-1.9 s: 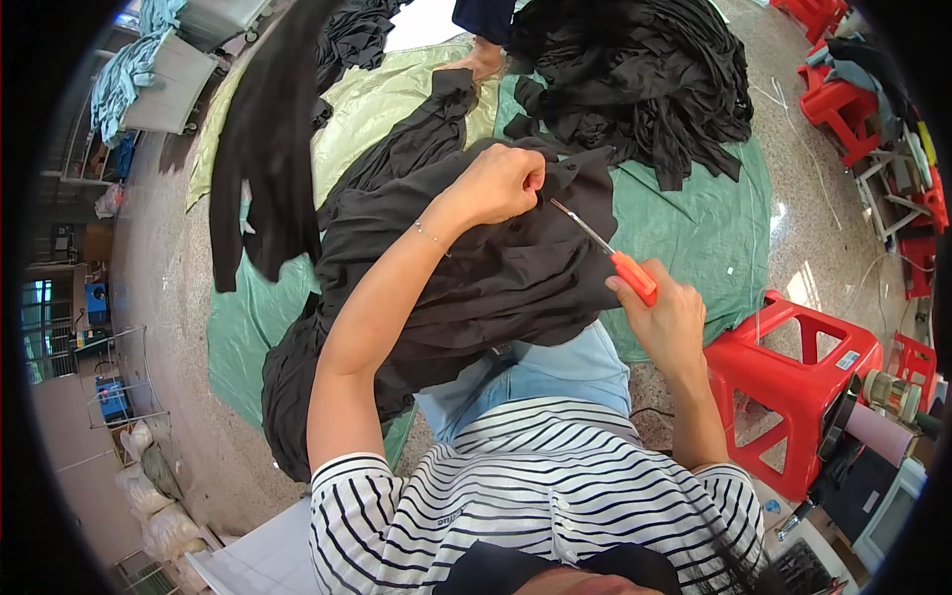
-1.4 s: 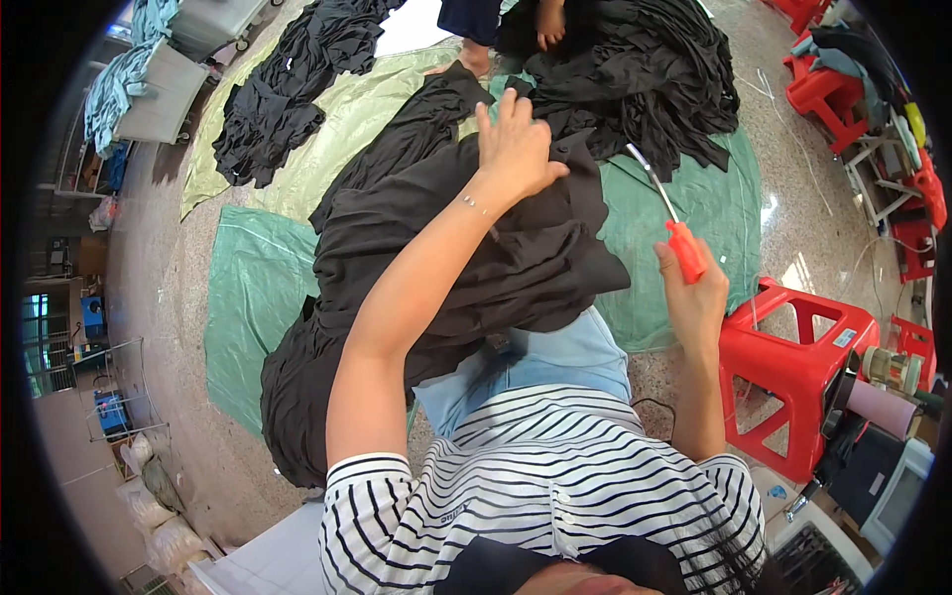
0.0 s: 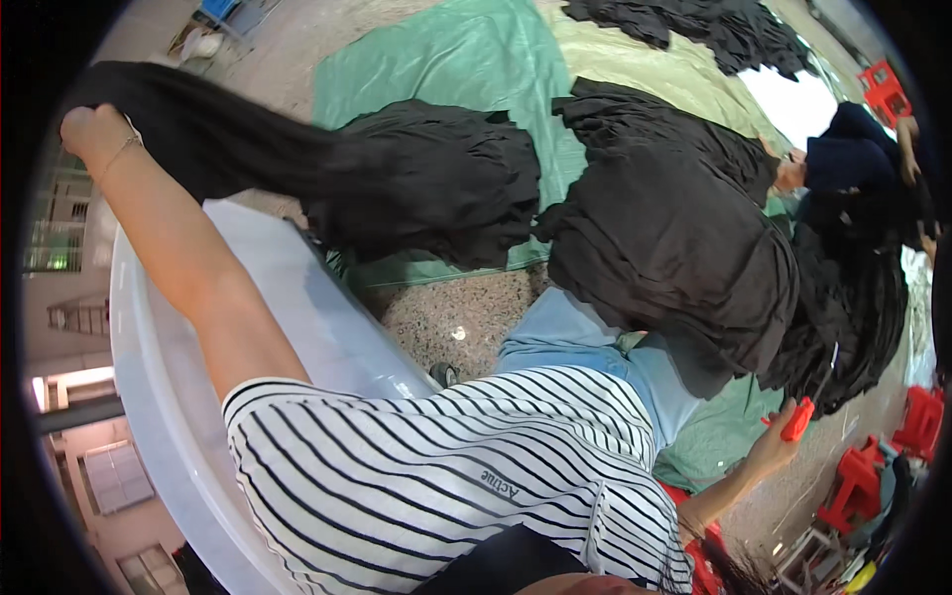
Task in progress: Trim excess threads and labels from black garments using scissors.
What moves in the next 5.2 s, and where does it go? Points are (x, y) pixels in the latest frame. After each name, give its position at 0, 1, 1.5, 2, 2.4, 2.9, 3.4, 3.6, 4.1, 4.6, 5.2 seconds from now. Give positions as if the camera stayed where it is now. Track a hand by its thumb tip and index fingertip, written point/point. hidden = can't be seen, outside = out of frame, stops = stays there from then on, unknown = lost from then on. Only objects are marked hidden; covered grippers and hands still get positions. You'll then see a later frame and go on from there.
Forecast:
red-handled thread trimming tool: (806, 406) (811, 341) (912, 317) (882, 511) (900, 309) (765, 373) (747, 365) (755, 370) (775, 357) (771, 389) (723, 398)
black garment: (669, 260) (666, 253) (738, 264) (688, 307) (682, 209) (655, 265) (644, 258) (642, 263) (649, 257) (641, 267) (634, 259)
left hand: (84, 128)/(83, 120) (630, 220)/(643, 206) (685, 269)/(742, 173) (356, 64)/(358, 15) (634, 47)/(633, 21) (746, 256)/(758, 254) (740, 258)/(746, 253) (755, 262)/(757, 255) (769, 259)/(768, 252) (765, 282)/(774, 278) (749, 287)/(740, 267)
right hand: (791, 400)/(793, 404) (795, 355)/(808, 350) (894, 335)/(909, 331) (866, 485)/(891, 483) (878, 325)/(888, 330) (750, 375)/(758, 385) (735, 371)/(743, 393) (743, 372)/(750, 390) (764, 365)/(770, 385) (758, 385)/(763, 403) (712, 404)/(721, 418)

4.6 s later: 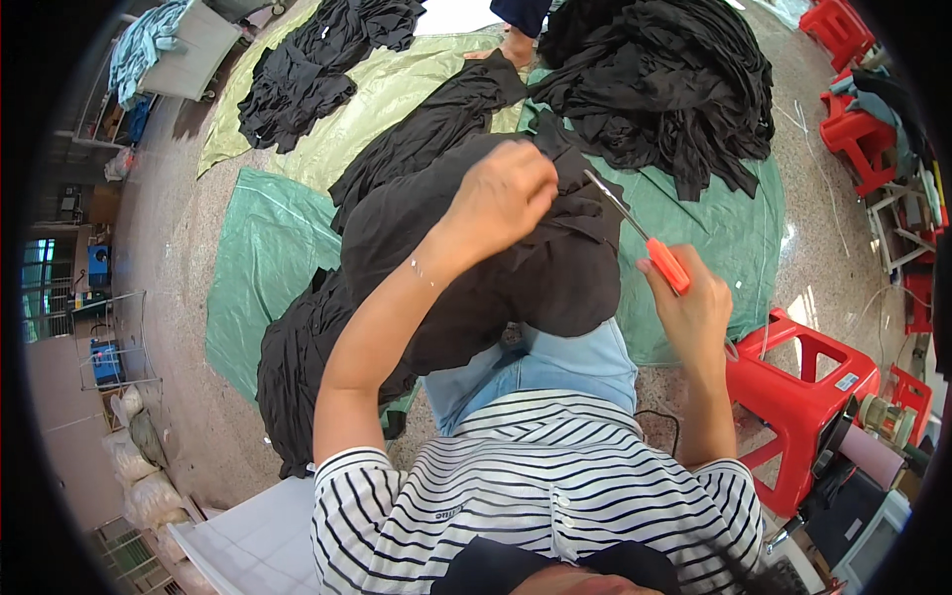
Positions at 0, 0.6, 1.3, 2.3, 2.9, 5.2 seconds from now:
red-handled thread trimming tool: (656, 248) (620, 310) (652, 299) (701, 277) (695, 223) (646, 241)
black garment: (483, 275) (484, 273) (499, 262) (497, 206) (262, 413) hidden
black garment: hidden hidden hidden hidden (498, 244) (462, 256)
left hand: (545, 188)/(547, 175) (552, 197)/(525, 197) (581, 177)/(567, 191) (492, 100)/(488, 82) (138, 506)/(131, 492) (591, 270)/(585, 217)
right hand: (638, 263)/(665, 264) (614, 327)/(639, 322) (642, 316)/(666, 319) (685, 286)/(698, 285) (680, 240)/(696, 232) (642, 264)/(665, 268)

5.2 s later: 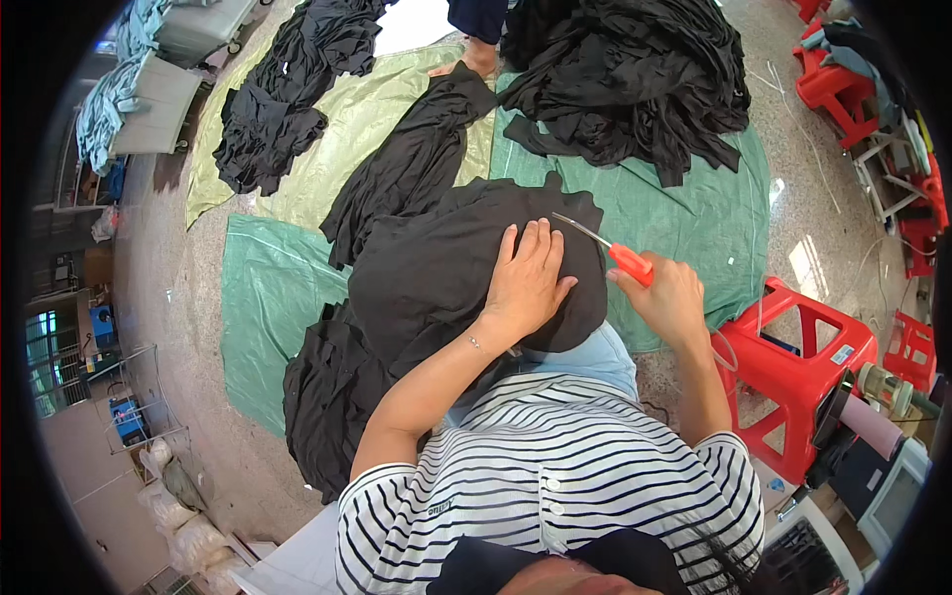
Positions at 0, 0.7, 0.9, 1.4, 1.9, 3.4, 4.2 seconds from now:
red-handled thread trimming tool: (616, 251) (632, 271) (624, 269) (618, 266) (677, 263) (627, 363) (649, 344)
black garment: (454, 275) (486, 280) (485, 280) (485, 281) (478, 282) (462, 266) (459, 252)
left hand: (569, 281)/(557, 234) (543, 198)/(534, 198) (533, 190)/(527, 191) (534, 186)/(524, 190) (567, 368)/(566, 360) (554, 298)/(562, 292) (556, 279)/(562, 261)
right hand: (613, 275)/(637, 273) (625, 289)/(646, 288) (619, 289)/(639, 286) (610, 288)/(633, 287) (666, 276)/(685, 279) (616, 377)/(638, 374) (634, 354)/(648, 348)

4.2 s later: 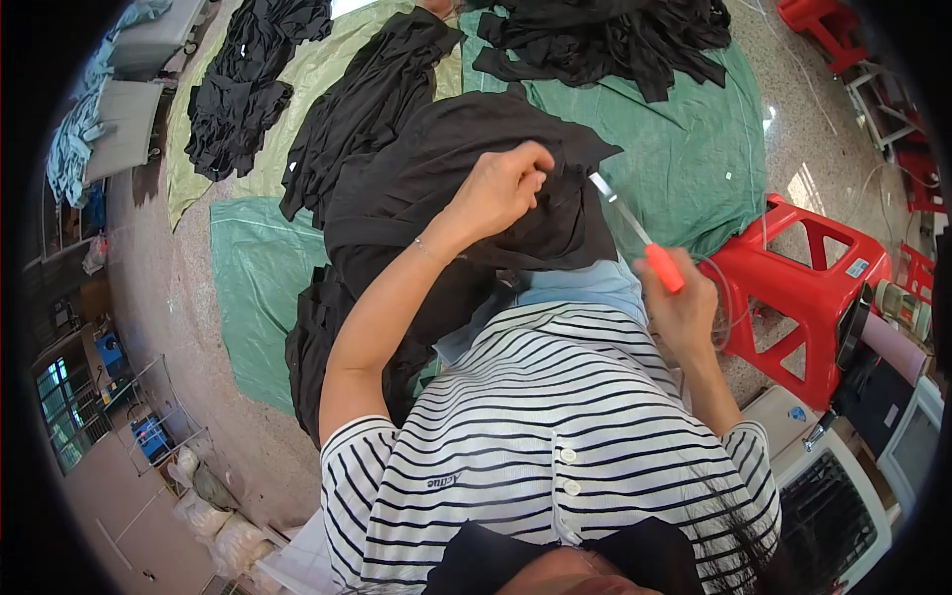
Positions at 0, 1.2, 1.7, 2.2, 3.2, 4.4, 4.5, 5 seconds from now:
red-handled thread trimming tool: (654, 251) (695, 190) (638, 112) (651, 120) (660, 138) (702, 3) outside (564, 121)
black garment: (439, 186) (365, 222) (310, 451) (274, 472) hidden hidden hidden hidden
black garment: hidden (505, 148) (505, 148) (505, 148) (461, 192) (489, 205) (479, 177) (487, 208)
left hand: (544, 192)/(548, 172) (282, 264)/(284, 236) outside (180, 492)/(171, 498) (334, 294)/(313, 278) (328, 304)/(337, 300) (335, 240)/(338, 241) (432, 153)/(433, 137)
right hand: (640, 263)/(655, 257) (676, 202)/(690, 200) (628, 135)/(643, 117) (629, 135)/(643, 127) (649, 149)/(660, 140) (663, 28)/outside outside (579, 142)/(572, 100)

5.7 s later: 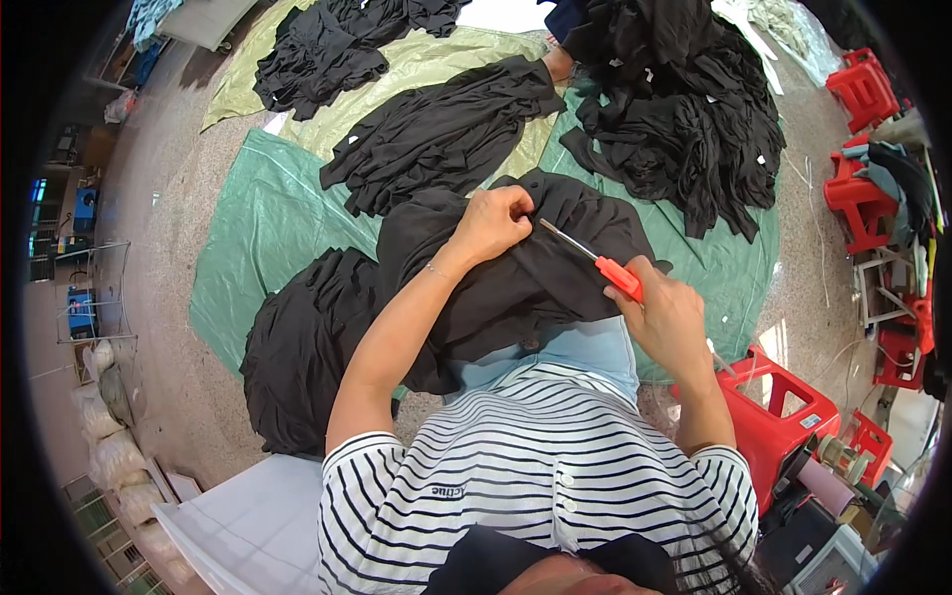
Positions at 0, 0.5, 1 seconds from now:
red-handled thread trimming tool: (602, 263) (611, 249) (631, 238)
left hand: (525, 219)/(525, 209) (537, 220)/(529, 211) (539, 194)/(544, 177)
right hand: (612, 290)/(634, 279) (616, 275)/(640, 267) (630, 264)/(652, 256)

